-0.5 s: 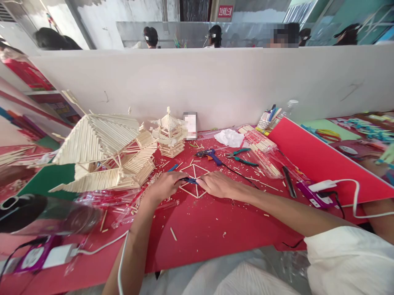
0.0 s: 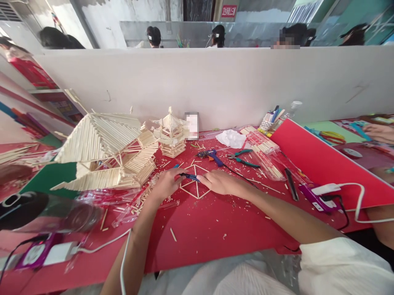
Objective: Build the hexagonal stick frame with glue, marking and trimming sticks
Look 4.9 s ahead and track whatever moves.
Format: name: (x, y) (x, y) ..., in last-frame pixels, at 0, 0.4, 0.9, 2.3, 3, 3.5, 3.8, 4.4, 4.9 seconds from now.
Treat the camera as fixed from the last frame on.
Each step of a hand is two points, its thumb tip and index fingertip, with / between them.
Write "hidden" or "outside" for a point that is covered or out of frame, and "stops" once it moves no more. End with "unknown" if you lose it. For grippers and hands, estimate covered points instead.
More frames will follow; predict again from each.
left hand: (184, 177)/(189, 173) (175, 169)/(179, 167) (173, 164)/(174, 165) (185, 166)/(182, 166) (182, 169)/(183, 169) stops
right hand: (197, 177)/(208, 187) (188, 168)/(199, 185) unknown

